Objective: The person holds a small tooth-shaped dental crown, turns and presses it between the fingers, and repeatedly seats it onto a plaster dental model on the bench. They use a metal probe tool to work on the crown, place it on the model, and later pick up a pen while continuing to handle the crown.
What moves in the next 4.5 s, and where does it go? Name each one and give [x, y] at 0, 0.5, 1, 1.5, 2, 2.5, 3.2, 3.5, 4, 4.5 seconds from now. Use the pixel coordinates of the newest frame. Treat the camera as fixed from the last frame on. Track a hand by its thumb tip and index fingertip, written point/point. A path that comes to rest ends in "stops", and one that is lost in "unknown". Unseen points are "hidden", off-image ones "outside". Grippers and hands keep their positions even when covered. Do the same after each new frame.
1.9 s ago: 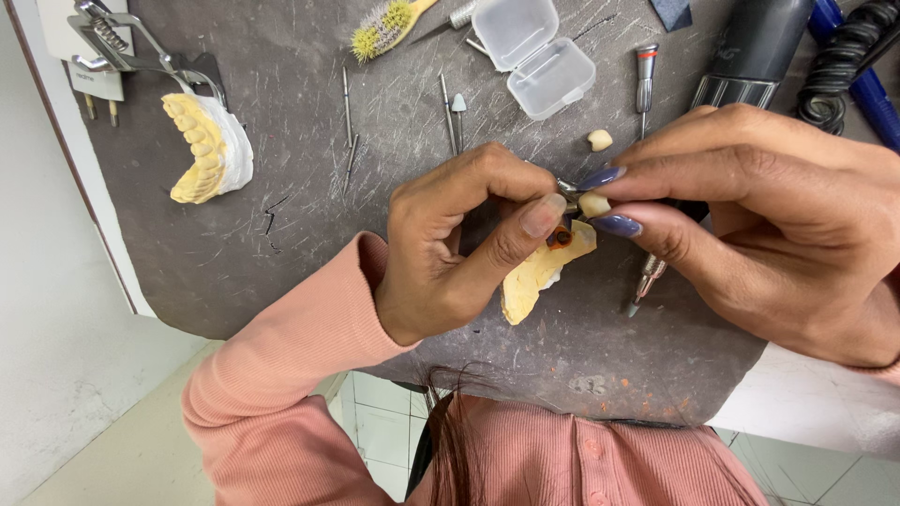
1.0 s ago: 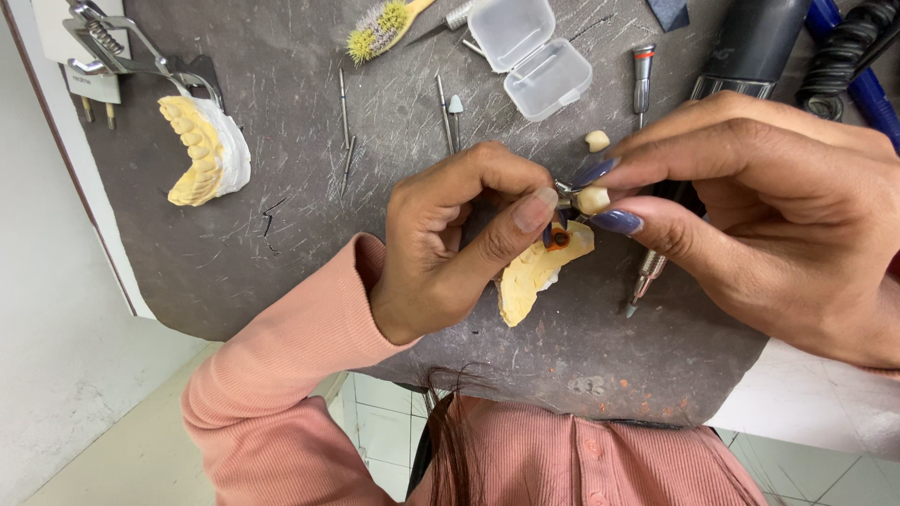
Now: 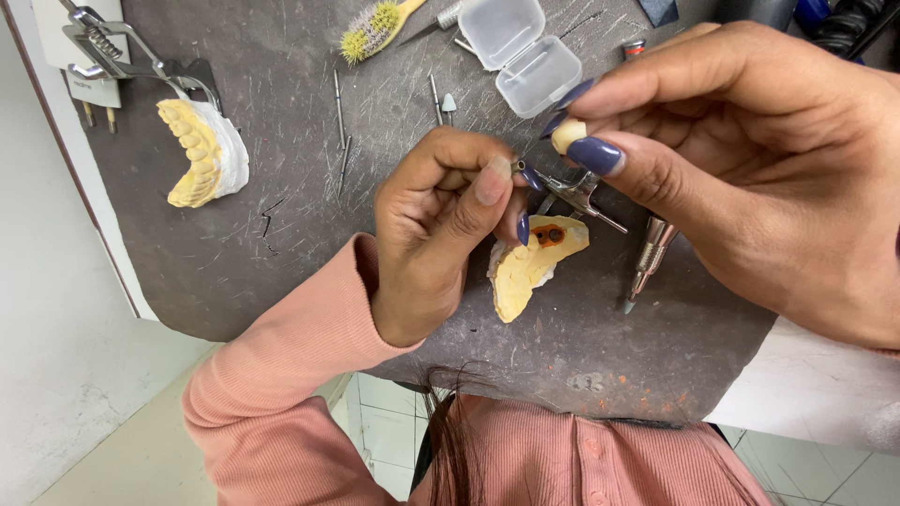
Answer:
ivory dental crown: [568, 136] [564, 147] hidden hidden hidden hidden hidden hidden hidden [587, 180]
small metal implant abutment: [519, 166] [530, 163] [534, 159] [478, 149] [485, 151] [535, 186] [540, 194] [542, 198] [546, 204] [548, 210]
left hand: [490, 183]/[504, 184] [499, 182]/[518, 199] [501, 175]/[521, 200] [452, 163]/[476, 173] [460, 167]/[483, 173] [502, 198]/[522, 208] [508, 199]/[527, 210] [520, 210]/[534, 203] [538, 227]/[530, 211] [543, 234]/[530, 219]
right hand: [610, 155]/[595, 102] [603, 140]/[580, 111] [604, 145]/[586, 120] [607, 245]/[536, 187] [598, 202]/[537, 141] [628, 161]/[587, 129] [629, 206]/[560, 167] [628, 204]/[565, 165] [622, 219]/[568, 181] [608, 204]/[573, 134]

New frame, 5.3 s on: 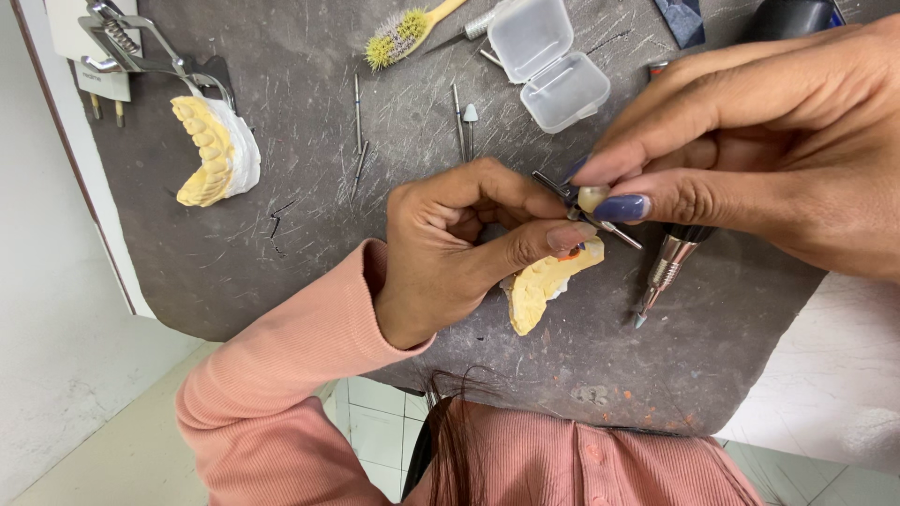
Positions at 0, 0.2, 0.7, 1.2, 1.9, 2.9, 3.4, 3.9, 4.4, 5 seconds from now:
ivory dental crown: [592, 198] [586, 198] [581, 211] [581, 213] [586, 228] [578, 230] [578, 224] stops
small metal implant abutment: [575, 214] [574, 216] [577, 221] [580, 225] hidden hidden [570, 239] hidden hidden hidden
left hand: [561, 237]/[549, 229] [563, 241]/[549, 231] [565, 245]/[553, 237] [571, 244]/[559, 236] [570, 252]/[564, 233] [572, 254]/[568, 239] [569, 264]/[560, 250] [557, 249]/[560, 241] [556, 250]/[557, 247] [556, 248]/[559, 240]
right hand: [623, 186]/[590, 172] [616, 186]/[586, 175] [619, 209]/[587, 189] [623, 208]/[584, 201] [626, 206]/[599, 215] [621, 200]/[602, 216] [614, 207]/[590, 204] [608, 218]/[576, 205] [609, 230]/[588, 200] [600, 223]/[596, 196]

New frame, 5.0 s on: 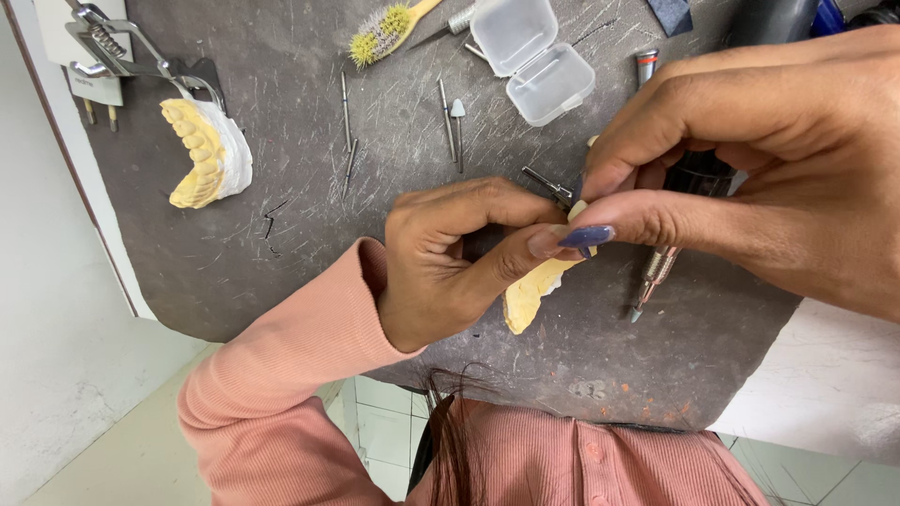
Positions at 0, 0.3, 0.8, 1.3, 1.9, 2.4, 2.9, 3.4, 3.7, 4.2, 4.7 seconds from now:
ivory dental crown: [578, 212] [571, 209] [575, 218] [573, 232] [585, 228] [582, 232] [584, 245] [588, 243] [591, 240] [593, 245] [595, 250]
small metal implant abutment: hidden [560, 200] [568, 234] [571, 238] [575, 243] hidden hidden hidden [579, 244] [583, 251] [586, 258]
left hand: [553, 244]/[557, 235] [549, 236]/[555, 240] [562, 253]/[557, 240] [560, 257]/[562, 240] [567, 261]/[558, 253] [569, 259]/[564, 250] [575, 259]/[564, 251] [571, 259]/[567, 250] [569, 259]/[573, 243] [561, 267]/[561, 250] [572, 274]/[578, 250]
right hand: [597, 217]/[593, 190] [610, 191]/[584, 184] [619, 198]/[593, 191] [603, 226]/[571, 201] [607, 223]/[592, 205] [615, 227]/[585, 211] [630, 231]/[591, 233] [621, 235]/[590, 226] [621, 239]/[593, 219] [610, 222]/[605, 215] [619, 228]/[617, 222]

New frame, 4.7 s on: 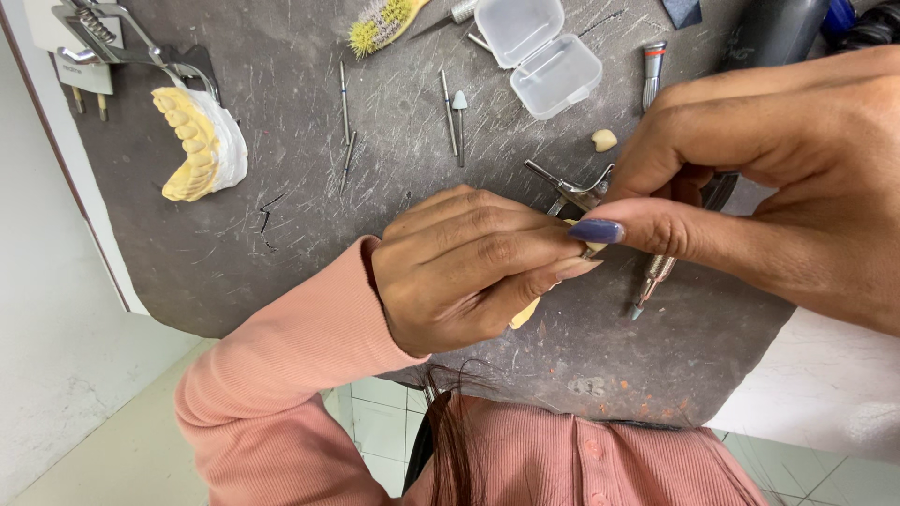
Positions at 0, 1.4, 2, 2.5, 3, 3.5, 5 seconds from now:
ivory dental crown: [595, 246] [581, 210] [582, 226] [586, 210] [581, 229] [575, 226] [582, 273]
small metal implant abutment: [586, 254] [566, 223] [570, 223] [573, 224] hidden hidden [578, 290]
left hand: [572, 270]/[578, 247] [550, 245]/[555, 229] [557, 241]/[554, 227] [552, 248]/[554, 228] [556, 255]/[550, 238] [545, 251]/[556, 231] [559, 306]/[517, 244]
right hand: [619, 225]/[617, 218] [621, 208]/[585, 191] [618, 232]/[587, 200] [620, 203]/[588, 185] [614, 224]/[578, 208] [615, 219]/[580, 197] [625, 255]/[584, 256]

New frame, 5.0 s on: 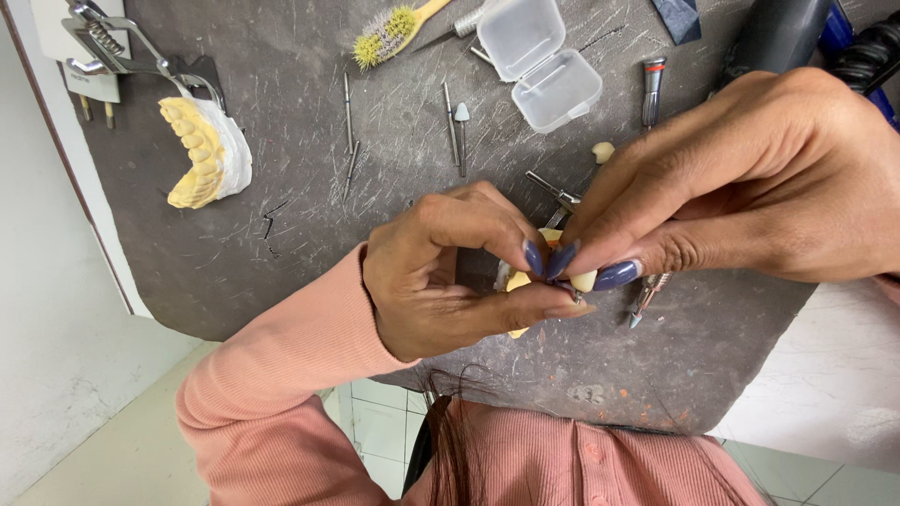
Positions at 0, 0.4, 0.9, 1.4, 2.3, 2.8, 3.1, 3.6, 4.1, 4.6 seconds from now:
ivory dental crown: [582, 280] [576, 285] [580, 284] [574, 274] [582, 286] [584, 291] [577, 283] [579, 287] [579, 287] [546, 301]
small metal implant abutment: [578, 297] [579, 301] [581, 300] [579, 291] hidden hidden hidden [582, 301] [582, 301] [549, 318]
left hand: [559, 312]/[518, 251] [558, 317]/[514, 260] [569, 308]/[517, 247] [572, 296]/[561, 255] [566, 317]/[572, 260] [560, 305]/[594, 272] [568, 316]/[582, 264] [564, 322]/[585, 265] [573, 325]/[576, 266] [561, 332]/[534, 280]
right hand: [625, 262]/[584, 264] [633, 278]/[587, 273] [631, 267]/[587, 266] [645, 259]/[586, 211] [631, 268]/[602, 232] [628, 277]/[603, 237] [632, 270]/[607, 238] [636, 272]/[617, 246] [641, 271]/[628, 252] [641, 222]/[607, 193]

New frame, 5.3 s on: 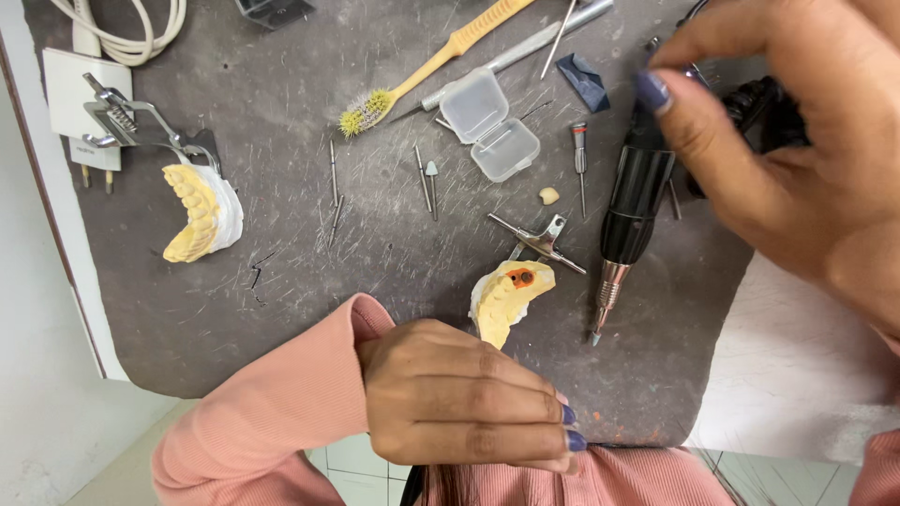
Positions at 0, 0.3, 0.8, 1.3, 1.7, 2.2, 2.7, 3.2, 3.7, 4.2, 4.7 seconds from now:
ivory dental crown: hidden hidden hidden hidden [556, 324] [569, 361] [564, 398] [571, 402] [567, 402] [562, 398] [560, 391]
small metal implant abutment: hidden hidden hidden hidden [560, 336] [566, 376] [567, 415] [572, 420] [567, 417] [561, 413] [560, 407]
blue pen with silver tip: [730, 122] [730, 122] [730, 122] [802, 221] outside [724, 441] [664, 463] stops
left hand: [528, 447]/[559, 434] [534, 401]/[568, 402] [542, 379]/[564, 368] [538, 344]/[544, 336] [548, 341]/[556, 309] [555, 385]/[572, 345] [549, 424]/[560, 379] [552, 437]/[565, 387] [550, 434]/[564, 386] [549, 424]/[563, 383] [545, 416]/[559, 379]
right hand: [662, 132]/[690, 83] [707, 264]/[729, 203] [752, 160]/[758, 129] [843, 274]/[859, 217] [808, 309]/[813, 283] [673, 448]/[680, 417] [626, 461]/[650, 456] [628, 460]/[641, 451] [619, 456]/[639, 450] [628, 482]/[629, 443] [624, 475]/[627, 432]

